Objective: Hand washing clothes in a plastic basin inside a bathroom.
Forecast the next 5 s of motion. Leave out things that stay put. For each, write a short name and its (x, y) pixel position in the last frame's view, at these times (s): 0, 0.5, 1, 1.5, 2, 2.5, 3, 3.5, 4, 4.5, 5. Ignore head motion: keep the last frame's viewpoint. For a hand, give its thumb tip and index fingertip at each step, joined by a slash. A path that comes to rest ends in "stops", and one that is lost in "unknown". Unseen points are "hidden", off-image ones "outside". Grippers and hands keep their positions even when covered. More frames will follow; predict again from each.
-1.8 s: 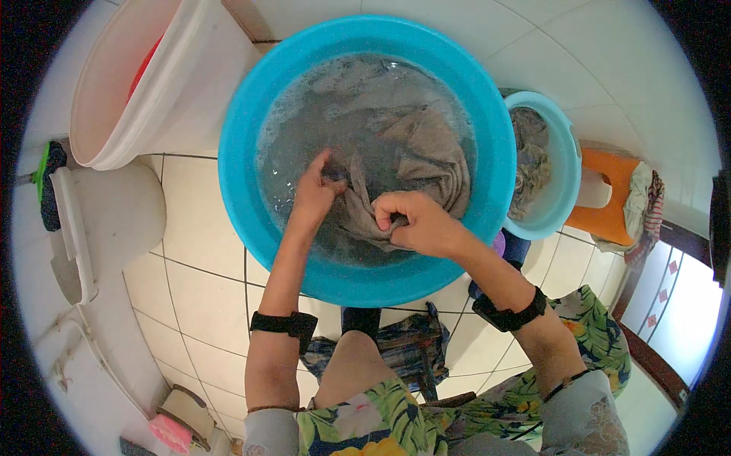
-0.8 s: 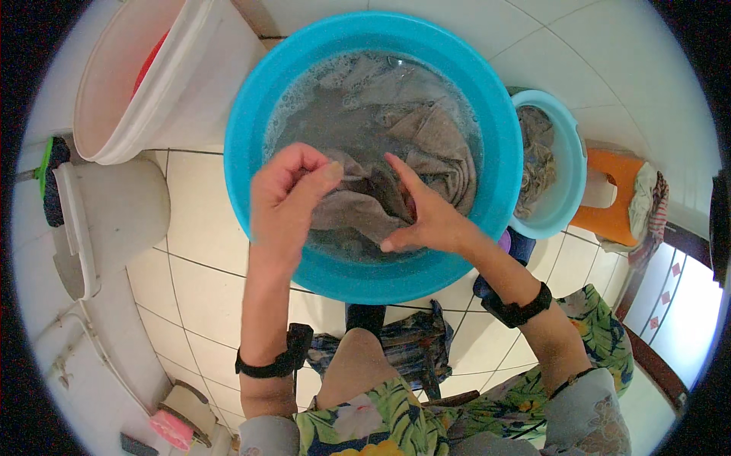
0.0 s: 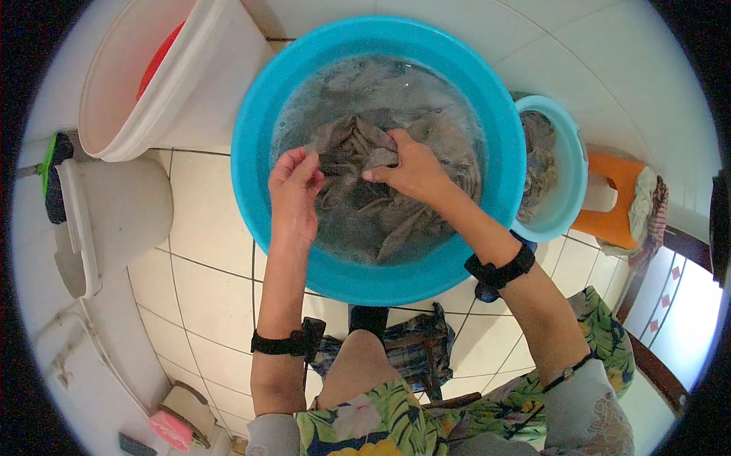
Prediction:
gray-brown garment: (383, 182) (407, 178) (415, 187) (422, 180) (414, 188) (416, 181) (419, 180) (417, 189) (421, 175) (413, 190) (419, 183)
left hand: (308, 156)/(306, 150) (312, 163)/(325, 154) (323, 174)/(331, 170) (308, 177)/(299, 168) (323, 161)/(339, 166) (324, 172)/(334, 170) (312, 164)/(323, 161) (318, 176)/(335, 171) (302, 170)/(299, 169) (316, 153)/(338, 163) (321, 176)/(328, 170)
right hand: (370, 174)/(390, 138) (331, 190)/(348, 174) (307, 219)/(333, 222) (369, 167)/(378, 155) (319, 239)/(333, 234) (347, 166)/(362, 175) (336, 189)/(343, 183) (304, 208)/(322, 204) (362, 166)/(374, 150) (303, 255)/(320, 240) (328, 160)/(350, 164)

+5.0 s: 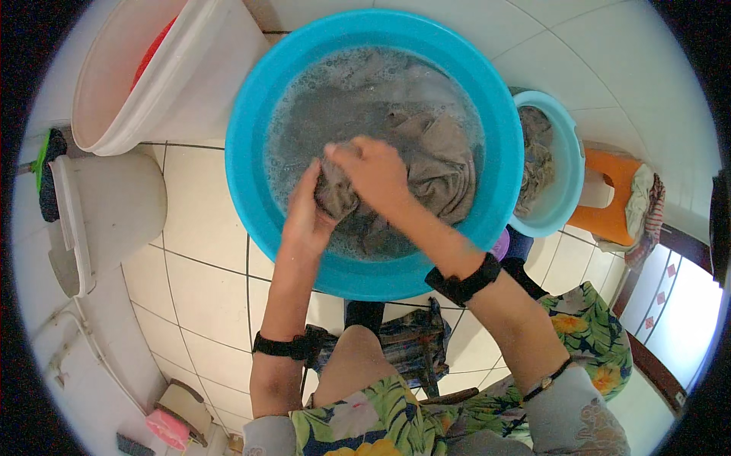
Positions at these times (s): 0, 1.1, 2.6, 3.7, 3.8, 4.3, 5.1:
gray-brown garment: (417, 177) (406, 189) (387, 169) (385, 165) (384, 162) (421, 161) (416, 175)
left hand: (317, 169)/(324, 163) (308, 163)/(330, 153) (370, 196)/(361, 190) (278, 142)/(273, 134) (282, 149)/(270, 139) (290, 148)/(290, 145) (311, 166)/(327, 167)
right hand: (325, 153)/(346, 157) (301, 230)/(323, 223) (409, 141)/(399, 134) (401, 185)/(422, 163) (393, 184)/(418, 155) (358, 154)/(362, 147) (318, 203)/(337, 206)

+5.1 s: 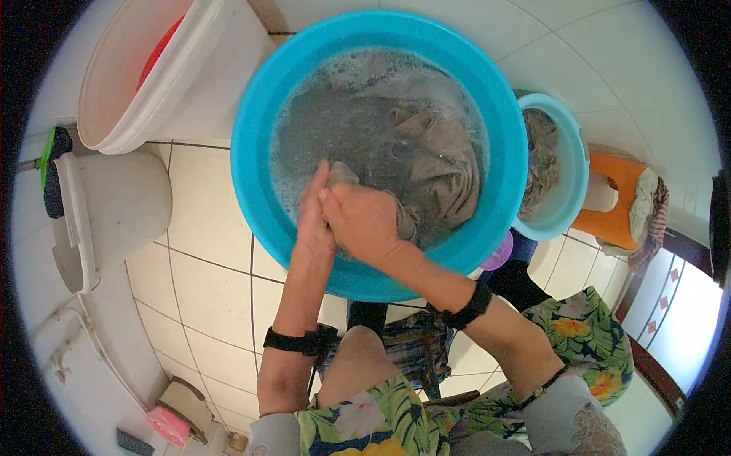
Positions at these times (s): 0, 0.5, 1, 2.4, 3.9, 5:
gray-brown garment: (423, 177) (384, 177) (376, 179) (427, 181) (453, 177) (448, 183)
left hand: (318, 165)/(335, 167) (322, 156)/(319, 128) (286, 142)/(313, 121) (331, 153)/(350, 163) (434, 176)/(428, 138) (425, 196)/(420, 150)
right hand: (325, 203)/(344, 206) (363, 140)/(365, 153) (371, 126)/(337, 150) (316, 218)/(342, 227) (478, 161)/(469, 152) (482, 173)/(478, 149)

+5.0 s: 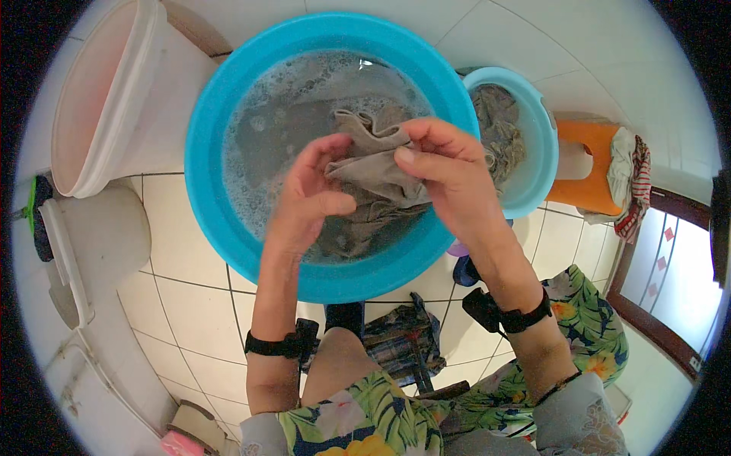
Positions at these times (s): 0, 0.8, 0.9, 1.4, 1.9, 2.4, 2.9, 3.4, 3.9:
gray-brown garment: (372, 177) (375, 175) (378, 176) (371, 174) (353, 178) (346, 189) (376, 177) (381, 172) (364, 172)
left hand: (352, 195)/(344, 148) (344, 168)/(338, 139) (348, 171)/(343, 142) (338, 166)/(333, 137) (324, 154)/(333, 137) (305, 152)/(321, 149) (284, 150)/(294, 160) (299, 158)/(309, 166) (291, 165)/(300, 170)
right hand: (402, 160)/(397, 135) (449, 260)/(457, 246) (444, 258)/(450, 240) (440, 246)/(442, 237) (361, 174)/(357, 152) (331, 135)/(352, 145) (288, 165)/(308, 172) (294, 175)/(316, 178) (282, 194)/(307, 202)

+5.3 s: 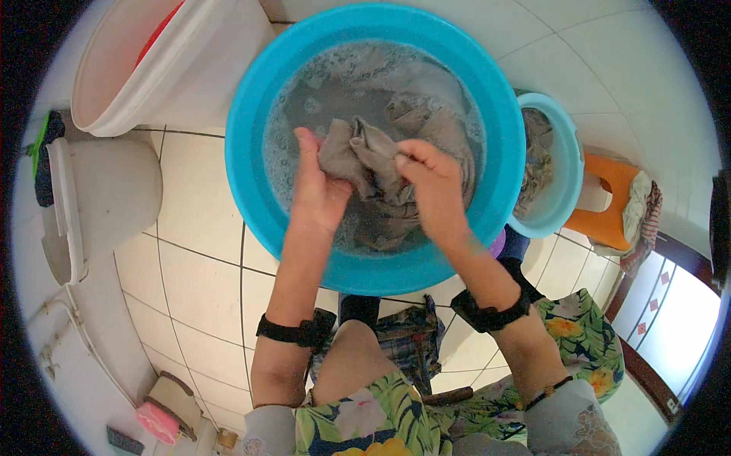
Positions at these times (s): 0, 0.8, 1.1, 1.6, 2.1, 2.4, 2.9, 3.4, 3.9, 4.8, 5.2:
gray-brown garment: (391, 173) (390, 177) (428, 173) (429, 172) (414, 172) (428, 170) (421, 174) (421, 173) (434, 176) (402, 172) (407, 175)
left hand: (294, 133)/(338, 126) (337, 131)/(352, 142) (344, 130)/(358, 145) (327, 150)/(340, 154) (323, 156)/(338, 164) (328, 144)/(339, 152) (346, 152)/(352, 159) (340, 152)/(346, 159) (343, 148)/(356, 162) (292, 126)/(315, 134) (306, 134)/(323, 137)
right hand: (394, 167)/(389, 158) (375, 126)/(385, 141) (338, 169)/(361, 179) (359, 139)/(371, 150) (329, 190)/(347, 190) (346, 163)/(359, 174) (339, 168)/(356, 180) (343, 172)/(358, 180) (361, 160)/(371, 174) (319, 232)/(322, 192) (314, 191)/(337, 190)

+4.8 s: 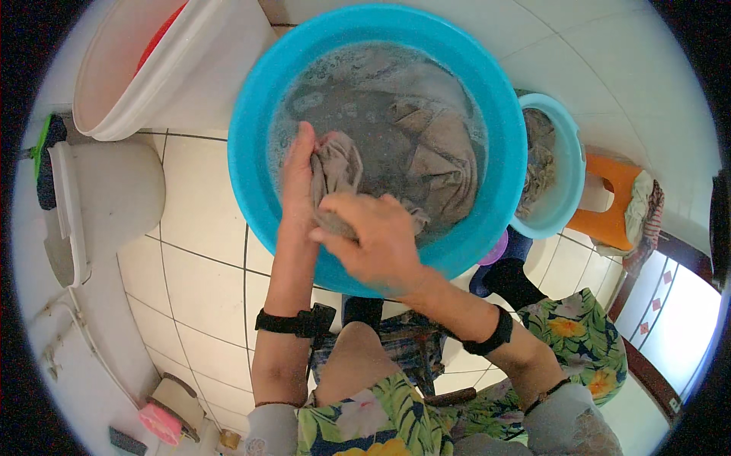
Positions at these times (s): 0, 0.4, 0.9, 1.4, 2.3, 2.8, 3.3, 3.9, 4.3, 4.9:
gray-brown garment: (413, 173) (418, 177) (439, 175) (385, 177) (422, 177) (436, 176) (383, 176) (378, 178) (368, 171) (428, 176)
left hand: (304, 127)/(327, 135) (318, 135)/(335, 138) (338, 144)/(353, 156) (345, 156)/(356, 164) (341, 170)/(355, 167) (337, 154)/(358, 153) (353, 168)/(347, 136) (330, 140)/(343, 141) (292, 129)/(316, 122) (332, 158)/(346, 159)
right hand: (330, 232)/(334, 192) (327, 191)/(349, 190) (352, 161)/(373, 168) (369, 176)/(368, 149) (328, 198)/(349, 195) (358, 156)/(372, 163) (386, 152)/(384, 154) (399, 139)/(390, 149) (373, 197)/(369, 147) (335, 182)/(355, 188)

